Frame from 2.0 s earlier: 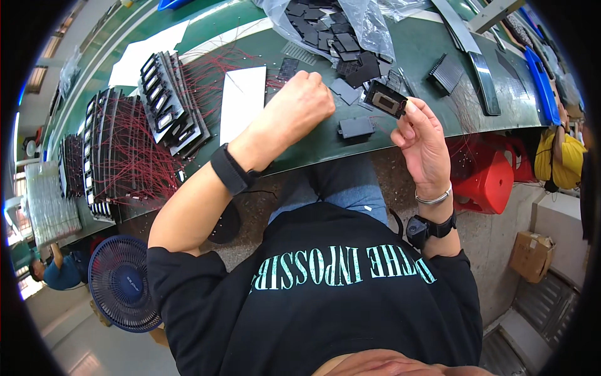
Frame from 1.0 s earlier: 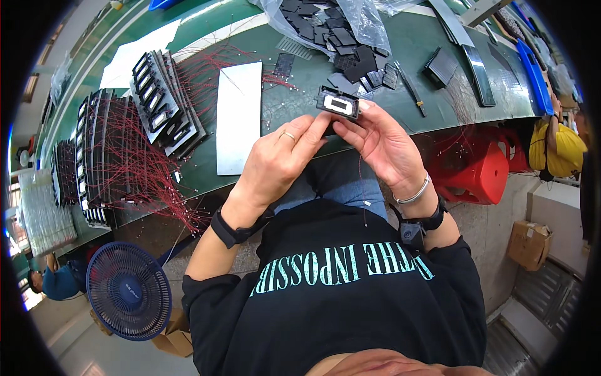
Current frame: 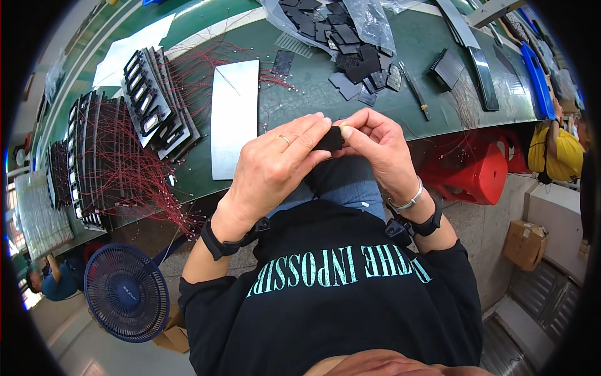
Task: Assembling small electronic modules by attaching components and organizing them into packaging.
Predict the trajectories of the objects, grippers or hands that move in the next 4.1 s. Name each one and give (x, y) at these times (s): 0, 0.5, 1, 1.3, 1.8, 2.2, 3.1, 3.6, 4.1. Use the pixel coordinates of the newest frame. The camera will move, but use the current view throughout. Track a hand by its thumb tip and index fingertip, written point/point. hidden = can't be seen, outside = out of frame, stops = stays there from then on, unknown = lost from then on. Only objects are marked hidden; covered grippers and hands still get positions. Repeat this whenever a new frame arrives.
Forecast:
black speaker module with red wires: (332, 139) (332, 140) (336, 151) (361, 189) (384, 128) hidden hidden hidden hidden
small flat black cover: (329, 139) (329, 139) (335, 152) (360, 189) hidden hidden hidden hidden hidden
short stack of black modules: (356, 124) (356, 124) (356, 124) (356, 124) (360, 127) (348, 125) (338, 125) (430, 113) (449, 85)
left hand: (321, 156)/(325, 123) (320, 157)/(323, 124) (324, 166)/(320, 144) (352, 194)/(350, 179) (351, 131)/(349, 109) (338, 143)/(352, 108) (327, 134)/(329, 93) (337, 138)/(348, 107) (350, 125)/(355, 111)
right hand: (345, 129)/(341, 130) (345, 129)/(342, 131) (346, 155)/(349, 144) (366, 194)/(363, 185) (384, 139)/(387, 110) (382, 136)/(386, 101) (340, 141)/(351, 96) (434, 132)/(440, 107) (453, 105)/(465, 84)

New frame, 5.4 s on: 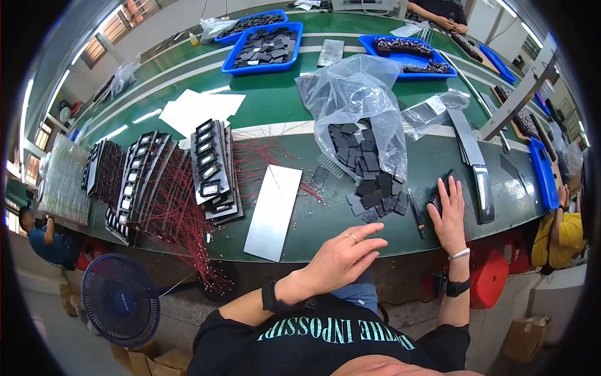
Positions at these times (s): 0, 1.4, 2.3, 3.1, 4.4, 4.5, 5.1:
silver-gray rectangular plate: (273, 212) (359, 211) (301, 213) (313, 216) (317, 33) (325, 48) (342, 49)
gray rectangular plates: (466, 138) (466, 138) (459, 128) (479, 85) (319, 45) (324, 56) (347, 52)
left hand: (374, 253)/(383, 242) (340, 255)/(335, 224) (282, 239)/(283, 230) (291, 244)/(287, 232) (313, 34)/(314, 37) (319, 41)/(319, 44) (348, 71)/(328, 52)
right hand: (432, 207)/(442, 181) (364, 263)/(363, 239) (457, 148)/(479, 134) (465, 103)/(489, 85) (374, 256)/(364, 247) (374, 256)/(365, 245) (374, 264)/(369, 249)

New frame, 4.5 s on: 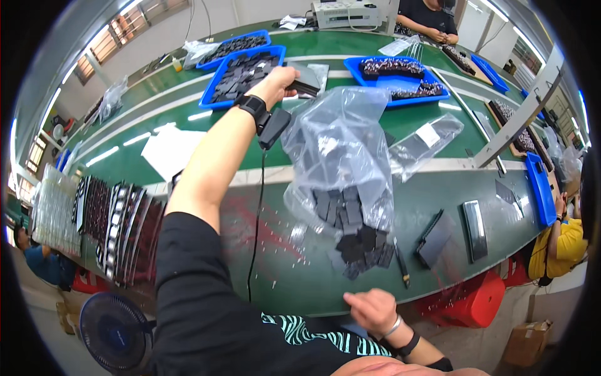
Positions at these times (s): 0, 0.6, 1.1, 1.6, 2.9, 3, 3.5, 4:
silver-gray rectangular plate: (304, 77) (325, 73) (301, 65) (302, 70) (302, 70) (302, 70) (302, 70) hidden
gray rectangular plates: (304, 86) (331, 75) (307, 65) (301, 77) (301, 77) (301, 77) (301, 77) hidden
left hand: (299, 68)/(299, 71) (333, 96)/(311, 76) (314, 79)/(293, 68) (279, 74)/(276, 69) (263, 322)/(266, 315) (275, 316)/(278, 310) (304, 297)/(306, 294) (308, 299)/(309, 291)
right hand: (357, 304)/(347, 296) (357, 313)/(352, 300) (359, 314)/(356, 302) (345, 297)/(341, 285) (426, 281)/(427, 272) (434, 282)/(435, 272) (387, 275)/(385, 270) (395, 273)/(392, 267)

